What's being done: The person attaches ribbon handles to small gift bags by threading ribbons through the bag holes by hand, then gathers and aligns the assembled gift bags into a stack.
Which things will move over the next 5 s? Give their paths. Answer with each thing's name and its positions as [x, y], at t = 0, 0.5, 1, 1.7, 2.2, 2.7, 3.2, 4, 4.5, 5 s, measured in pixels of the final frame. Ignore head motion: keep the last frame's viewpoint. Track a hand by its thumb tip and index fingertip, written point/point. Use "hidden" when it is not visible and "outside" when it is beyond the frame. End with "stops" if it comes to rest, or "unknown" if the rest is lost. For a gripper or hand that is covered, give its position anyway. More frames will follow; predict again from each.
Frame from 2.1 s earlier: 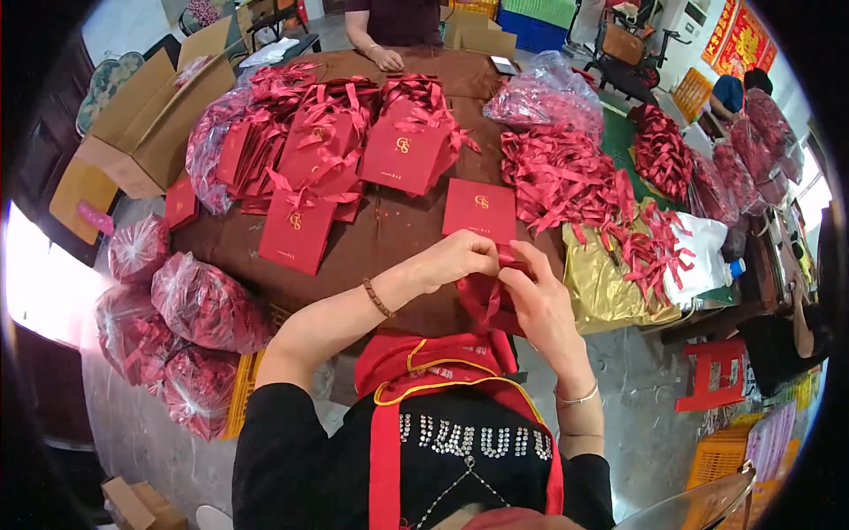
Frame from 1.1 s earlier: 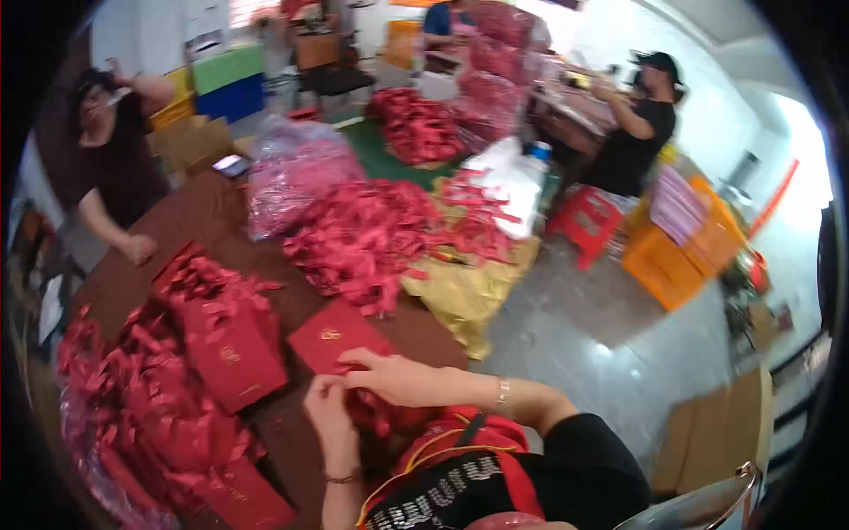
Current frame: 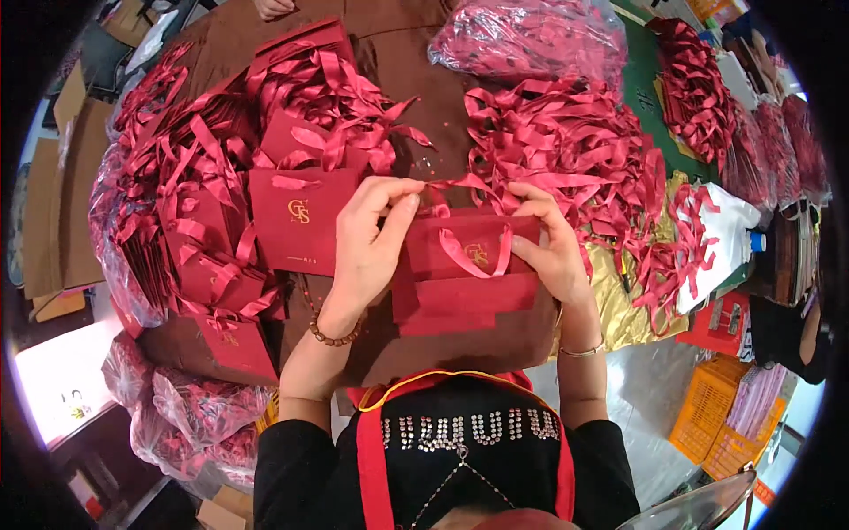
red paper gift bag with gold logo: [467, 262] [453, 257] [458, 288] [472, 274] [456, 286] [492, 302] [307, 228] [397, 262] [317, 233] [331, 229]
left hand: [412, 202]/[415, 191] [420, 201]/[425, 198] [394, 202]/[379, 153] [368, 249]/[359, 214] [416, 306]/[416, 273] [458, 328]/[451, 306] [281, 274]/[267, 240] [351, 272]/[327, 235] [285, 242]/[252, 217] [305, 230]/[265, 203]
right hand: [507, 244]/[513, 218] [484, 247]/[504, 198] [487, 281]/[478, 253] [504, 269]/[505, 235] [521, 237]/[494, 233] [559, 253]/[540, 258] [525, 233]/[514, 224] [438, 273]/[438, 226] [351, 292]/[377, 239] [357, 255]/[362, 216]

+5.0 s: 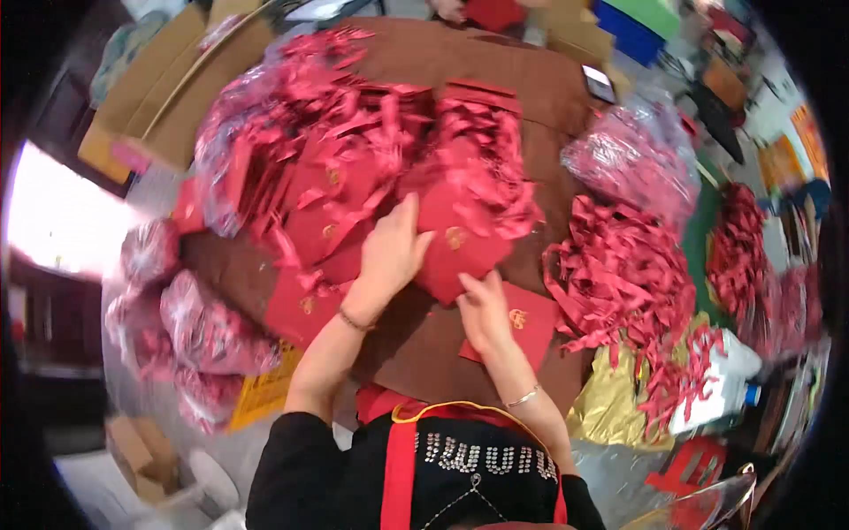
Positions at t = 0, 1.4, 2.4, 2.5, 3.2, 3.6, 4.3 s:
red paper gift bag with gold logo: [454, 246] [463, 240] [476, 225] [475, 222] [480, 193] [467, 183] [460, 179]
red paper gift bag with gold logo: [304, 311] [351, 265] [347, 164] [349, 162] [362, 148] [351, 147] [351, 147]
left hand: [432, 236]/[414, 196] [322, 257]/[307, 251] [326, 152]/[324, 137] [329, 151]/[327, 134] [342, 140]/[341, 124] [463, 243]/[497, 204] [452, 227]/[473, 203]
right hand: [467, 275]/[477, 251] [471, 263]/[491, 244] [488, 245]/[506, 232] [489, 243]/[508, 230] [509, 201]/[515, 195] [517, 199]/[533, 194] [555, 341]/[564, 329]

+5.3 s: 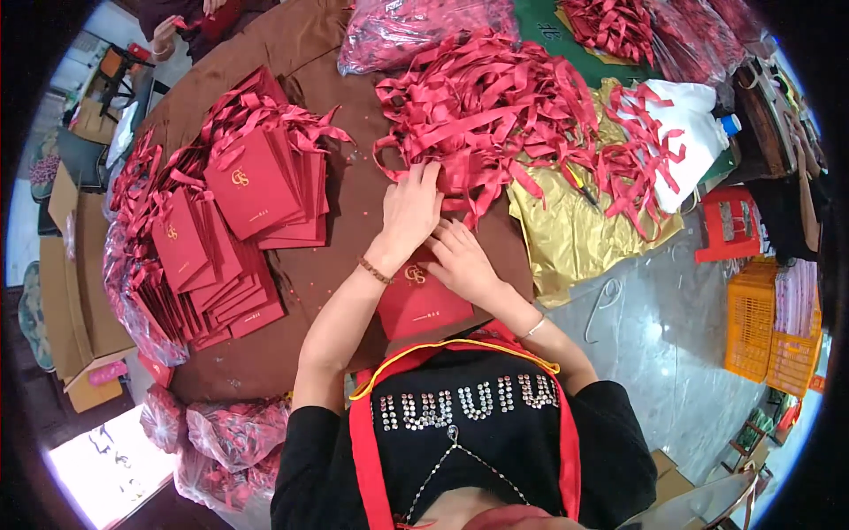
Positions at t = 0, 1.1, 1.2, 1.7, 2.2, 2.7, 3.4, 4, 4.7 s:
red satin ribbon: hidden [394, 229] [397, 238] [340, 240] [308, 254] [309, 254] [296, 281] [304, 284] [308, 289]
left hand: [437, 194]/[435, 171] [337, 277]/[332, 273] [329, 289]/[323, 286] [253, 327]/[247, 299] [333, 295]/[330, 275] [366, 280]/[358, 275] [378, 291]/[377, 275] [396, 287]/[392, 278] [400, 279]/[394, 278]
right hand: [425, 264]/[423, 235] [458, 183]/[445, 181] [467, 183]/[457, 177] [476, 191]/[495, 163] [417, 275]/[413, 247] [424, 279]/[421, 258] [426, 269]/[416, 260] [424, 267]/[412, 264] [422, 271]/[410, 270]

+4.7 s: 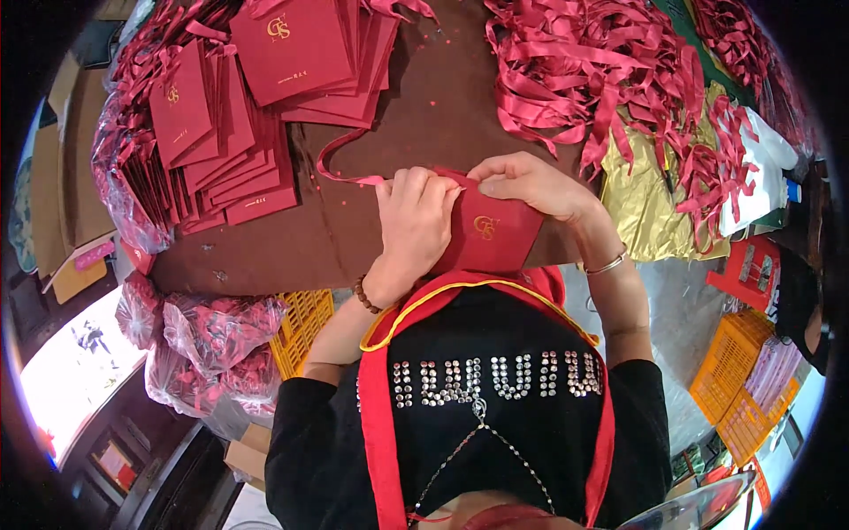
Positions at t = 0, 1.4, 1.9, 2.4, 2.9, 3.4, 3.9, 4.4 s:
red paper gift bag with gold logo: [484, 229] [461, 239] [464, 231] [457, 231] [446, 234] [456, 223] stops
red satin ribbon: [337, 178] [358, 181] [335, 171] [332, 175] [407, 227] [403, 199] [388, 197] [397, 195]
left hand: [454, 191]/[449, 188] [465, 179]/[453, 181] [436, 201]/[429, 195] [426, 175]/[426, 175] [426, 204]/[419, 201] [423, 120]/[429, 124] [348, 169]/[327, 168] [361, 149]/[353, 141]
right hand: [482, 190]/[465, 183] [480, 196]/[462, 184] [463, 199]/[449, 184] [458, 201]/[458, 181] [453, 218]/[445, 202] [467, 194]/[458, 172] [509, 198]/[509, 171] [502, 201]/[503, 177]

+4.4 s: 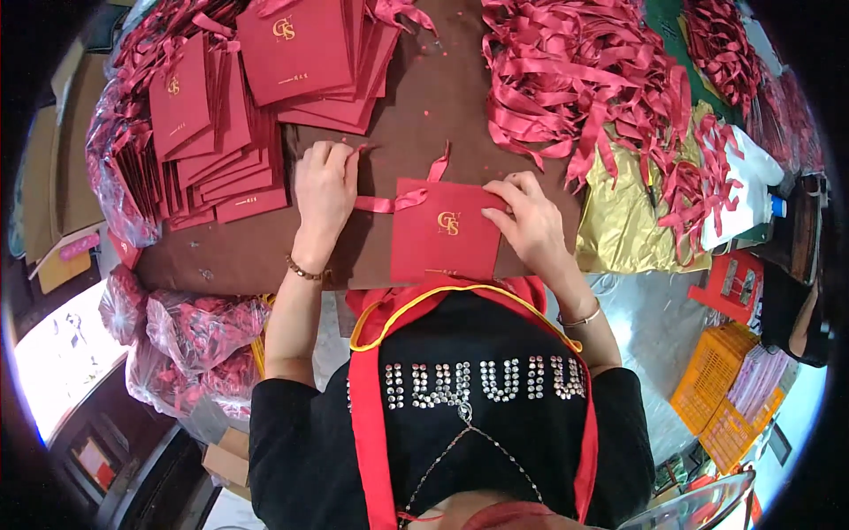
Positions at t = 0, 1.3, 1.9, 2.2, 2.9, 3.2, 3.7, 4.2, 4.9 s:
red paper gift bag with gold logo: [447, 232] [437, 220] [437, 219] [437, 220] [438, 216] [455, 249] [446, 248] stops
red satin ribbon: [387, 203] [414, 190] [411, 189] [415, 185] [425, 184] [463, 249] [449, 253] stops
left hand: [355, 155]/[348, 147] [462, 220]/[466, 210] [466, 213]/[467, 207] [467, 210]/[465, 206] [481, 225]/[483, 212] [468, 188]/[471, 189] [456, 209]/[458, 205] [470, 207]/[471, 210] [475, 196]/[469, 199]
right hand: [490, 212]/[493, 189] [480, 217]/[481, 205] [479, 224]/[482, 208] [481, 222]/[482, 209] [496, 222]/[497, 210] stops

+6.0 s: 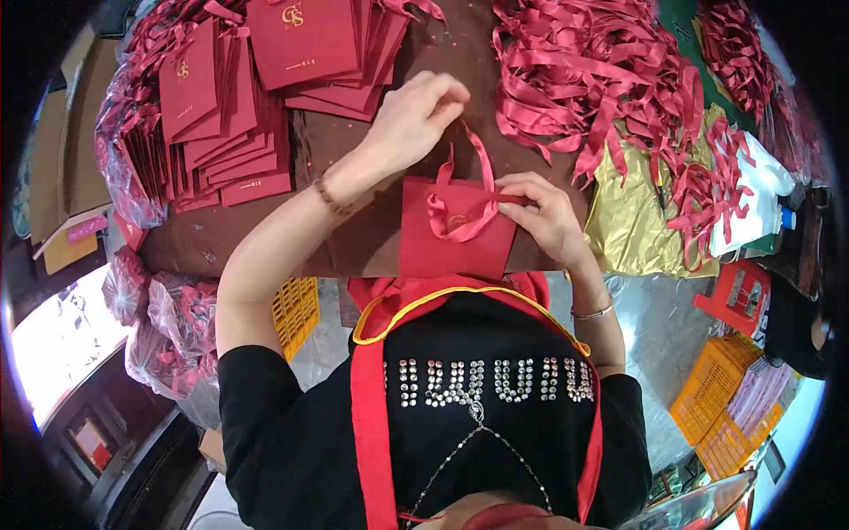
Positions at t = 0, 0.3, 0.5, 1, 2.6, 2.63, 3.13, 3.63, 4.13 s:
red paper gift bag with gold logo: [456, 229] [459, 228] [459, 228] [452, 233] [416, 201] [415, 199] [445, 192] [468, 208] [457, 206]
red satin ribbon: [467, 228] [465, 227] [469, 226] [455, 178] [445, 167] [442, 165] [468, 100] [429, 135] [439, 128]
left hand: [459, 111]/[457, 106] [425, 232]/[437, 217] [439, 226]/[450, 215] [438, 153]/[443, 137] [446, 201]/[466, 242] [447, 201]/[464, 244] [428, 160]/[448, 154] [434, 199]/[429, 179] [418, 192]/[399, 148]
right hand: [504, 209]/[501, 194] [503, 206]/[502, 191] [503, 208]/[502, 193] [499, 212]/[498, 198] [487, 158]/[486, 110] [486, 157]/[485, 112] [512, 114]/[511, 103] [510, 184]/[512, 143] [579, 177]/[576, 156]

